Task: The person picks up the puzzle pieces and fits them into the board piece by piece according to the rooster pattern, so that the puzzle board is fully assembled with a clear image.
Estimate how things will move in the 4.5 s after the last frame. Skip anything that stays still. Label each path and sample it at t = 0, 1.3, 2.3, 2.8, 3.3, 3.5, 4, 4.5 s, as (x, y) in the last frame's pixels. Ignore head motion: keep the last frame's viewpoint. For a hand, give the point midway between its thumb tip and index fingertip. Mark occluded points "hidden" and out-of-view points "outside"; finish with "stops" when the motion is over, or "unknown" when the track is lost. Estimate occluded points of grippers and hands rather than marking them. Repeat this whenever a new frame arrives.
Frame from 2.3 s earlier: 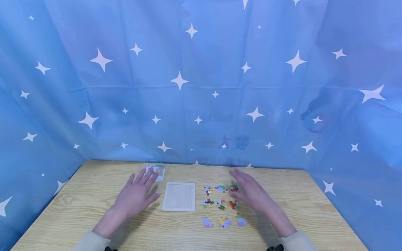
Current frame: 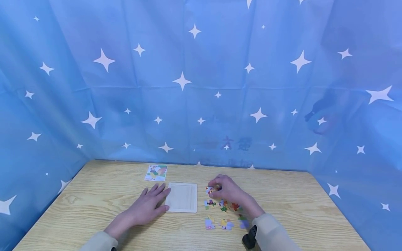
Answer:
white puzzle piece with rooster head: (210, 191) (211, 188) (198, 185) (186, 185) (178, 187) (177, 187) (174, 188) (174, 189)
right hand: (213, 190) (215, 186) (203, 180) (191, 181) (183, 183) (183, 184) (180, 185) (180, 187)

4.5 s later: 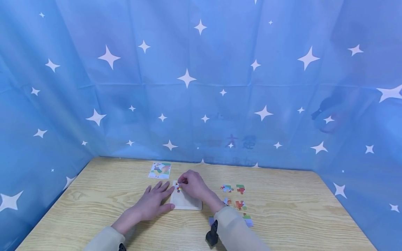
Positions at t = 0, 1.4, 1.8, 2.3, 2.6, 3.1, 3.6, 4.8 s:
right hand: (184, 185) (183, 187) (183, 186) (184, 187) (193, 181) (226, 180) (234, 186) (233, 189)

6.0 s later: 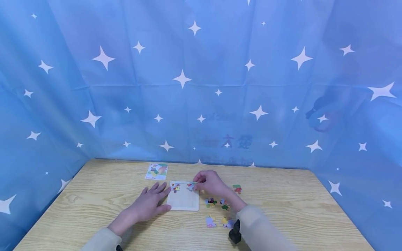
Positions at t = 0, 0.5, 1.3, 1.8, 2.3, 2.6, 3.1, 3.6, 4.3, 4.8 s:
blue, green and pink puzzle piece: (192, 187) (182, 186) stops
right hand: (198, 185) (189, 186) (189, 186) (189, 186) (188, 186) (187, 186) (187, 186) stops

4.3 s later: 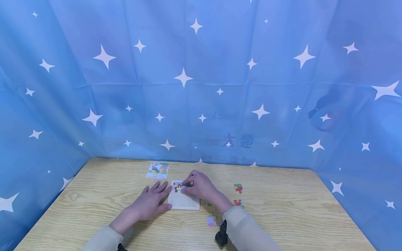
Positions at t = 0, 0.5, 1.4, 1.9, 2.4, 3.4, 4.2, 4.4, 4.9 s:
green and red corner puzzle piece: (239, 188) (239, 188) (239, 188) (239, 188) (239, 188) (241, 187) (232, 186) (224, 185) (203, 184)
right hand: (186, 188) (185, 187) (199, 182) (233, 180) (244, 186) (246, 188) (237, 185) (229, 184) (208, 184)

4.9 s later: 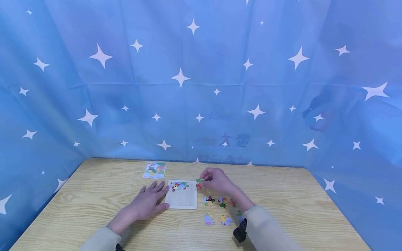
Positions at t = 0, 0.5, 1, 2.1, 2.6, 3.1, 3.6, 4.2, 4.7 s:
green and red corner puzzle piece: (200, 183) (191, 185) stops
right hand: (205, 183) (196, 185) (195, 184) (195, 185) stops

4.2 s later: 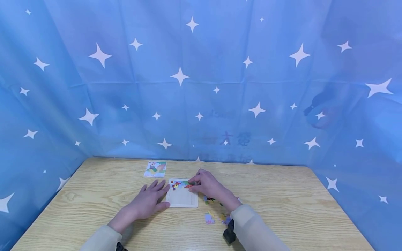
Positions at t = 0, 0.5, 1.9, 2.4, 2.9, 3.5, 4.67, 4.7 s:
light blue, green and dark red puzzle piece: (209, 199) (209, 199) (209, 199) (209, 199) (206, 196) (189, 192) (176, 191) (176, 191)
right hand: (193, 186) (193, 185) (214, 201) (216, 201) (212, 195) (195, 192) (182, 191) (182, 191)

